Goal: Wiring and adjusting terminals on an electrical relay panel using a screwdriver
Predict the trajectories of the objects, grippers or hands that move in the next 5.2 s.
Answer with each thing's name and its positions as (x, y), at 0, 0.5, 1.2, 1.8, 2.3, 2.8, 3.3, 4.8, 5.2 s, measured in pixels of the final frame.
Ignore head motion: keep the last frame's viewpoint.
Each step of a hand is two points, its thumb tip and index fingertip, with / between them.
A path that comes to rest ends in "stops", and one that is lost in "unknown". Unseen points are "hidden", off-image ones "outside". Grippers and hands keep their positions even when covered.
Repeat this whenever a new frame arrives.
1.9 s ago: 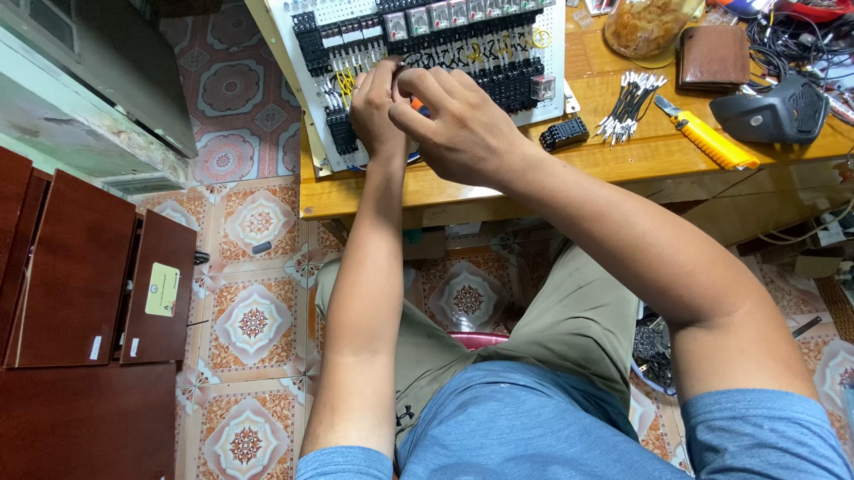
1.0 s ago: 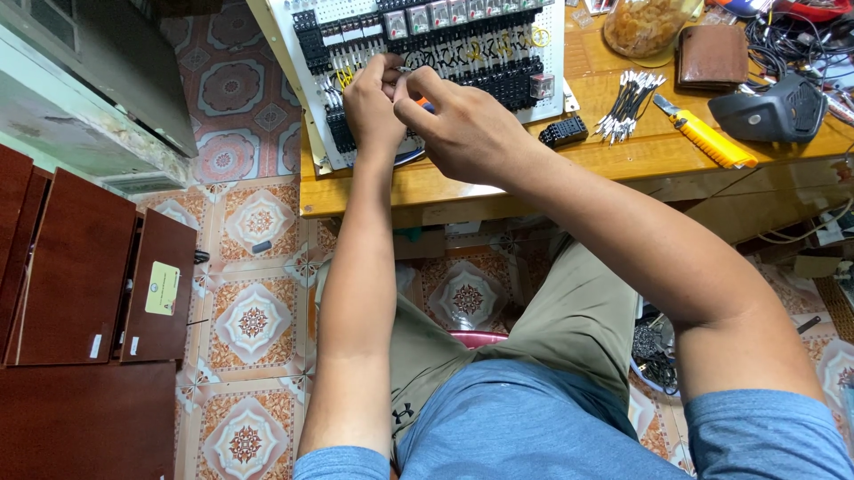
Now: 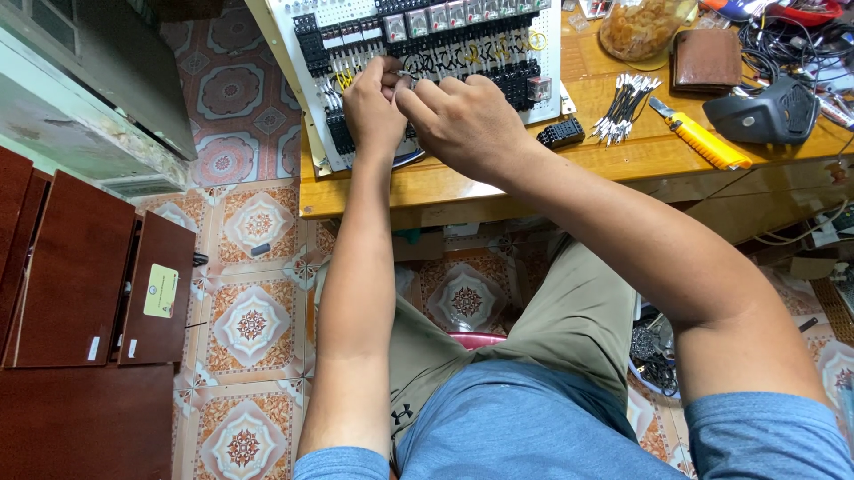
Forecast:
orange and blue screwdriver: (435, 99) (452, 100) (498, 154) stops
yellow jumper wire with white ends: hidden hidden (406, 72) (406, 74) (402, 73) (394, 68) hidden (394, 71) (389, 71)
right hand: (418, 110)/(406, 87) (458, 101)/(474, 93) (516, 143)/(522, 143) stops

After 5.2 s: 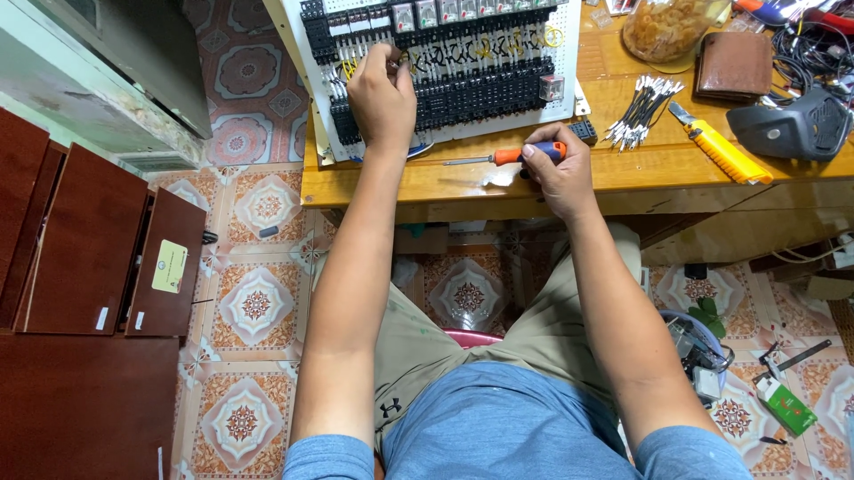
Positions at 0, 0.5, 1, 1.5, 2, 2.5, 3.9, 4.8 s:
orange and blue screwdriver: (506, 156) (504, 155) (505, 156) (505, 155) (504, 156) (504, 156) (505, 157) (479, 77)
left hand: (403, 63)/(400, 56) (403, 63)/(393, 54) (407, 64)/(402, 58) (402, 52)/(404, 54) (405, 53)/(404, 60) (404, 64)/(404, 68) stops
right hand: (524, 147)/(531, 146) (524, 146)/(531, 145) (523, 147)/(531, 145) (524, 147)/(530, 144) (523, 147)/(529, 144) (522, 148)/(531, 145) (523, 149)/(530, 146) (494, 77)/(509, 70)

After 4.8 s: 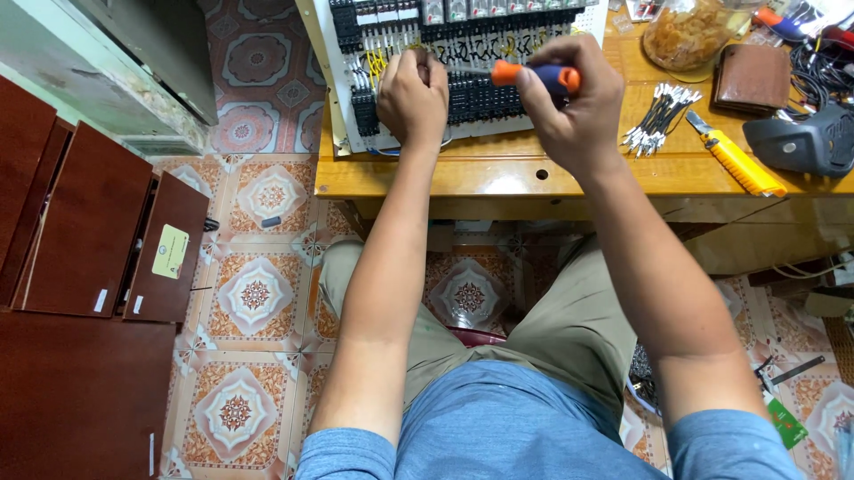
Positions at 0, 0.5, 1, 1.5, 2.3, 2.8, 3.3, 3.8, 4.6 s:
orange and blue screwdriver: (507, 73) (458, 30) hidden hidden hidden hidden hidden hidden hidden
right hand: (523, 74)/(538, 67) (456, 28)/(475, 16) (447, 53)/(443, 33) (436, 57)/(431, 41) unknown

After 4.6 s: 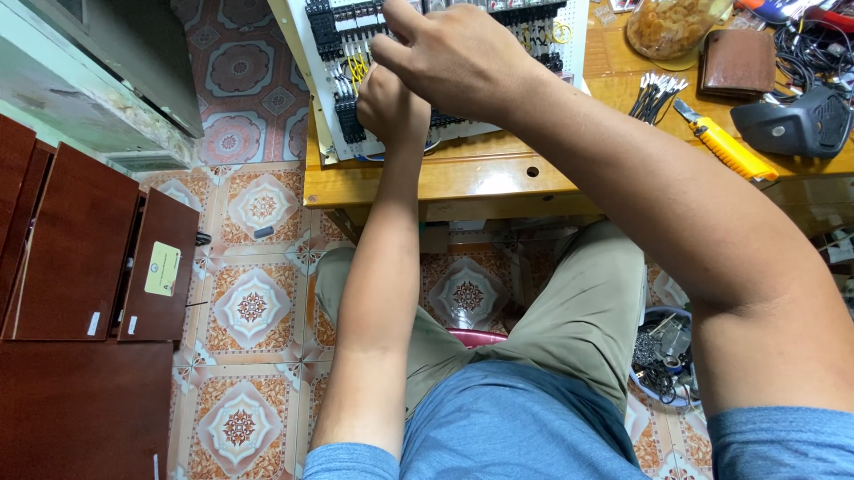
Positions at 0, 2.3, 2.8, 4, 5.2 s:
left hand: (399, 62)/(405, 86) (409, 54)/(412, 74) (411, 54)/(417, 71) (400, 61)/(410, 81) (400, 66)/(410, 74)
right hand: (410, 52)/(400, 48) (439, 43)/(431, 31) (429, 49)/(432, 40) (403, 52)/(408, 27) (412, 44)/outside

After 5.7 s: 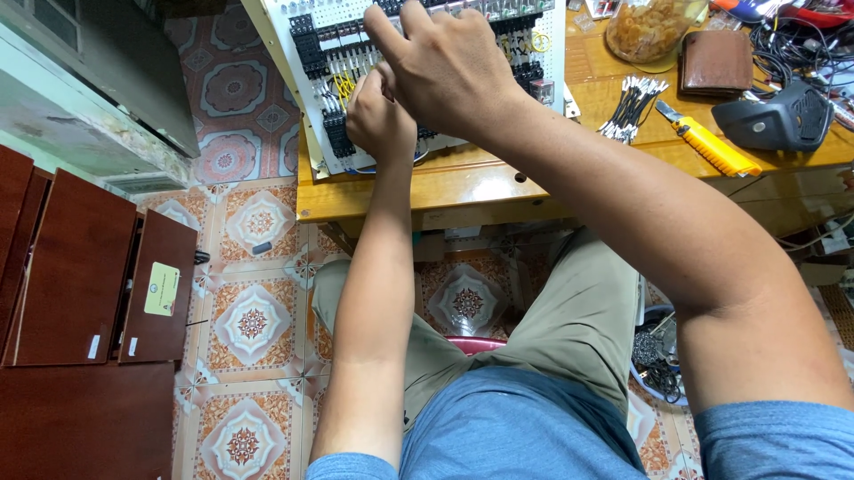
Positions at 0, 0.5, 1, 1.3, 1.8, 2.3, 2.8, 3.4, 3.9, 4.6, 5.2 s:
orange and blue screwdriver: hidden hidden (538, 110) (525, 170) (519, 179) (530, 171) (525, 186) (503, 184) (504, 182) (566, 168) (545, 222)
black jumper wire with white ends: hidden hidden hidden hidden hidden hidden hidden hidden hidden (561, 101) (488, 131)
left hand: (392, 73)/(400, 91) (391, 77)/(398, 92) (400, 71)/(399, 86) (405, 74)/(403, 86) (401, 81)/(405, 93) (403, 92)/(398, 77) (567, 103)/(571, 97) (629, 122)/(624, 104) (628, 101)/(625, 95) (559, 105)/(567, 100) (481, 167)/(485, 151)
right hand: (392, 60)/(380, 16) (396, 67)/(402, 51) (564, 103)/(571, 105) (547, 158)/(550, 160) (536, 163)/(540, 165) (549, 155)/(552, 159) (536, 166)/(545, 171) (536, 171)/(542, 177) (538, 170)/(545, 171) (575, 130)/(564, 142) (517, 178)/(520, 180)

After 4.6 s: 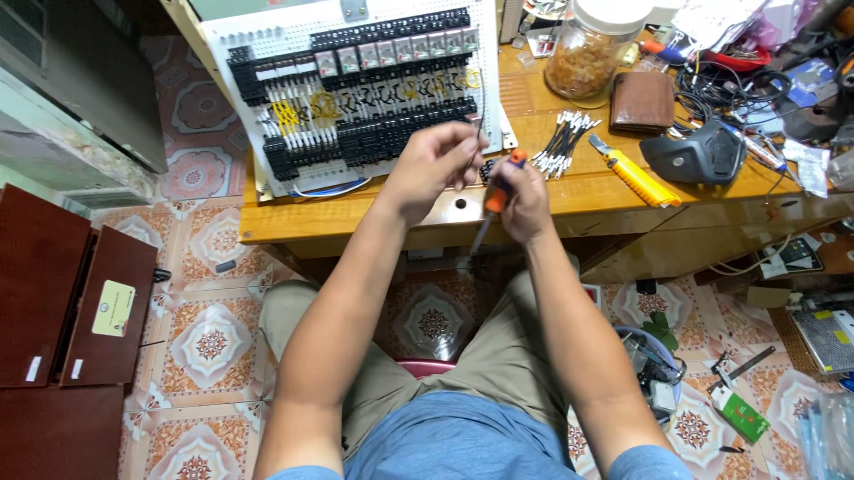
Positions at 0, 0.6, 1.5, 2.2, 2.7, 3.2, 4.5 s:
orange and blue screwdriver: (495, 200) (464, 253) (447, 258) (441, 282) (441, 269) (463, 237) (467, 282)
black jumper wire with white ends: (479, 140) (410, 165) (401, 180) (386, 199) (386, 189) (400, 225) (415, 238)
left hand: (476, 143)/(486, 138) (403, 200)/(410, 184) (410, 217)/(402, 198) (405, 229)/(404, 199) (391, 216)/(397, 203) (392, 243)/(400, 236) (412, 247)/(408, 247)
right hand: (502, 165)/(493, 176) (435, 212)/(441, 213) (414, 231)/(421, 233) (409, 246)/(415, 246) (406, 247)/(408, 243) (428, 213)/(429, 205) (434, 233)/(434, 234)

